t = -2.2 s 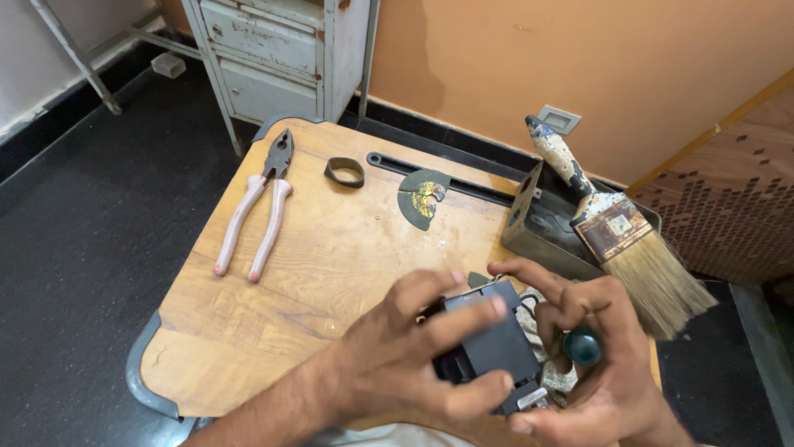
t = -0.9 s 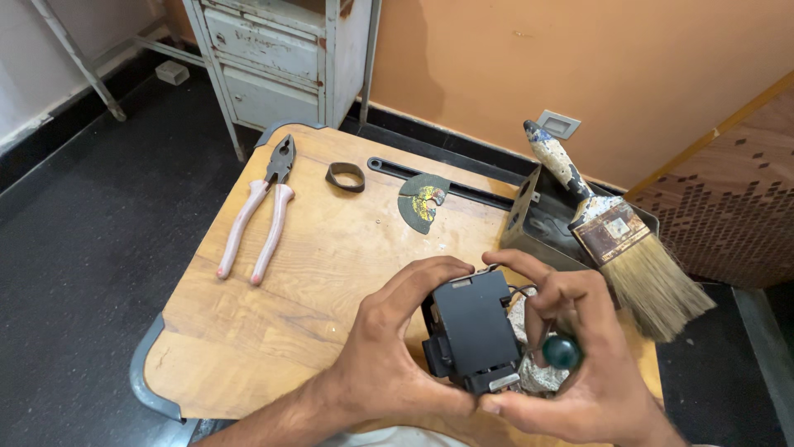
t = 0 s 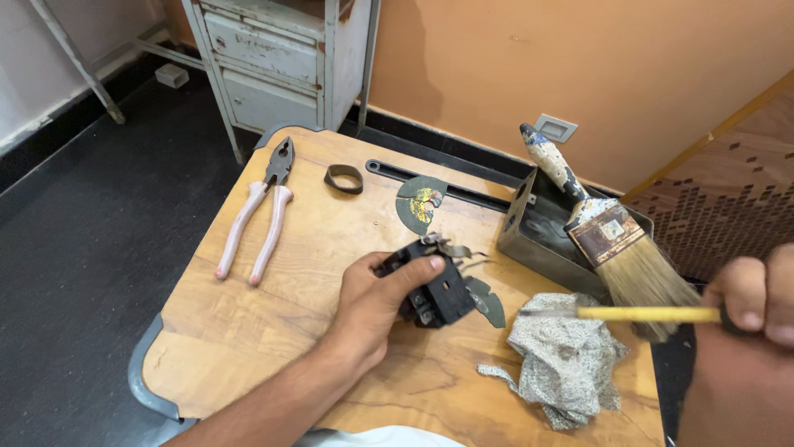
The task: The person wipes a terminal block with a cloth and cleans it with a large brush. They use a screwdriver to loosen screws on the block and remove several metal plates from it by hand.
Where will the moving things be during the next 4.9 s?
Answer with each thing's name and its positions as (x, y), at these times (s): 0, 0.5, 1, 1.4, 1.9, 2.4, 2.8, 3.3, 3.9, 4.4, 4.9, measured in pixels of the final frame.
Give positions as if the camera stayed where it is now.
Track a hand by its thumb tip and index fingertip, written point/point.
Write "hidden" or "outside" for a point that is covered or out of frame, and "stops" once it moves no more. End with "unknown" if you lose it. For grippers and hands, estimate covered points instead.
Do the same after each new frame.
black terminal block: (427, 283) (424, 276) (426, 279) (426, 280) (427, 279) (425, 280) (377, 237) (366, 230) (360, 230) stops
green-handled screwdriver with yellow shaft: (689, 315) (614, 267) (611, 271) (603, 275) (596, 273) (590, 259) (559, 278) (569, 257) (547, 257) (548, 258) (543, 264)
left hand: (432, 266)/(429, 269) (424, 252)/(395, 259) (434, 257)/(400, 260) (433, 258)/(400, 260) (439, 260)/(401, 263) (439, 263)/(399, 261) (398, 227)/(354, 222) (386, 221)/(337, 214) stops
right hand: outside outside/(730, 269) outside/(721, 275) outside/(724, 271) outside/(717, 255) (691, 172)/(672, 210) (666, 274)/(690, 257) (664, 269)/(671, 241) (637, 263)/(648, 247) (634, 258)/(647, 246) (630, 268)/(642, 254)

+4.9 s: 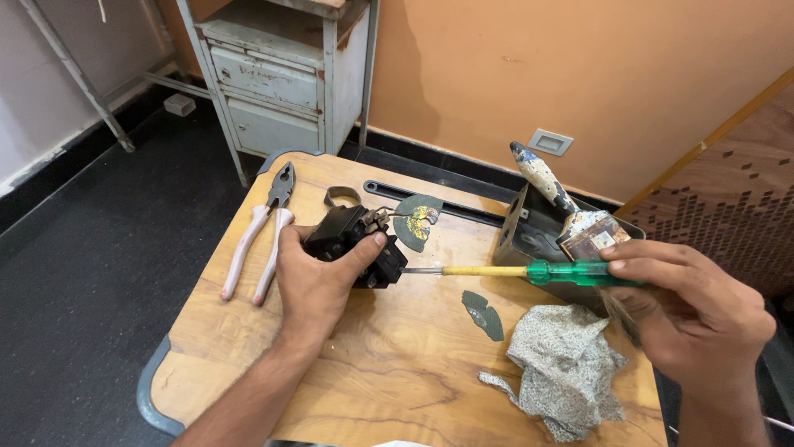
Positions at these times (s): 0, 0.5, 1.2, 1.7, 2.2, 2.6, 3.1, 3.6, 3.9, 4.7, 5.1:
green-handled screwdriver with yellow shaft: (530, 272) (518, 282) (522, 281) (521, 284) (519, 284) (519, 286) (519, 288) (513, 294) (514, 288) (523, 290) (520, 295)
left hand: (378, 238)/(330, 233) (375, 237)/(316, 226) (377, 240)/(321, 228) (380, 242)/(319, 225) (376, 241)/(317, 225) (375, 241)/(315, 224) (377, 240)/(314, 224) (373, 239)/(314, 224) (370, 238)/(305, 221) (362, 232)/(323, 229) (365, 234)/(321, 232)
right hand: (611, 274)/(621, 259) (587, 275)/(566, 276) (627, 296)/(610, 249) (594, 293)/(584, 274) (570, 307)/(575, 288) (578, 298)/(610, 272) (584, 280)/(612, 256) (584, 320)/(621, 327) (590, 290)/(596, 279) (540, 318)/(538, 282) (542, 318)/(538, 293)

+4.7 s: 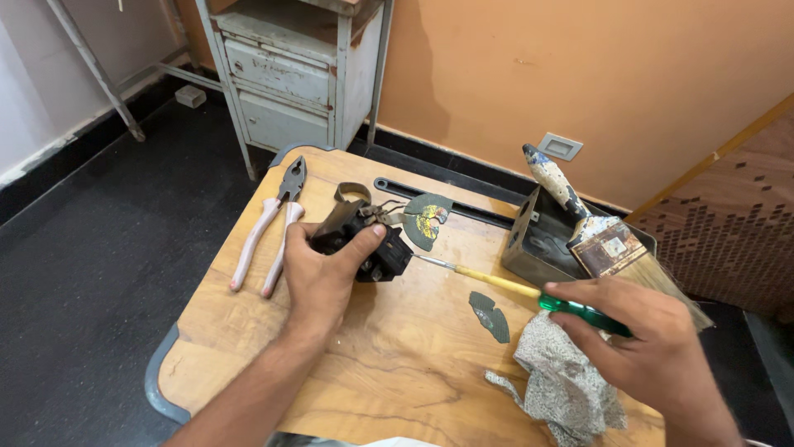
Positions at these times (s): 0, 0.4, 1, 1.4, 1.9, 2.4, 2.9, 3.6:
green-handled screwdriver with yellow shaft: (535, 294) (532, 300) (533, 303) (538, 295) (530, 286) (530, 288) (529, 285) (523, 283)
left hand: (376, 229)/(335, 225) (378, 231)/(334, 228) (388, 237)/(337, 229) (393, 239)/(337, 228) (386, 237)/(328, 223) stops
right hand: (551, 323)/(550, 287) (553, 323)/(550, 298) (564, 323)/(548, 305) (582, 273)/(597, 277) (586, 304)/(612, 288) (601, 292)/(606, 279) (607, 295)/(605, 264) (573, 298)/(585, 282)

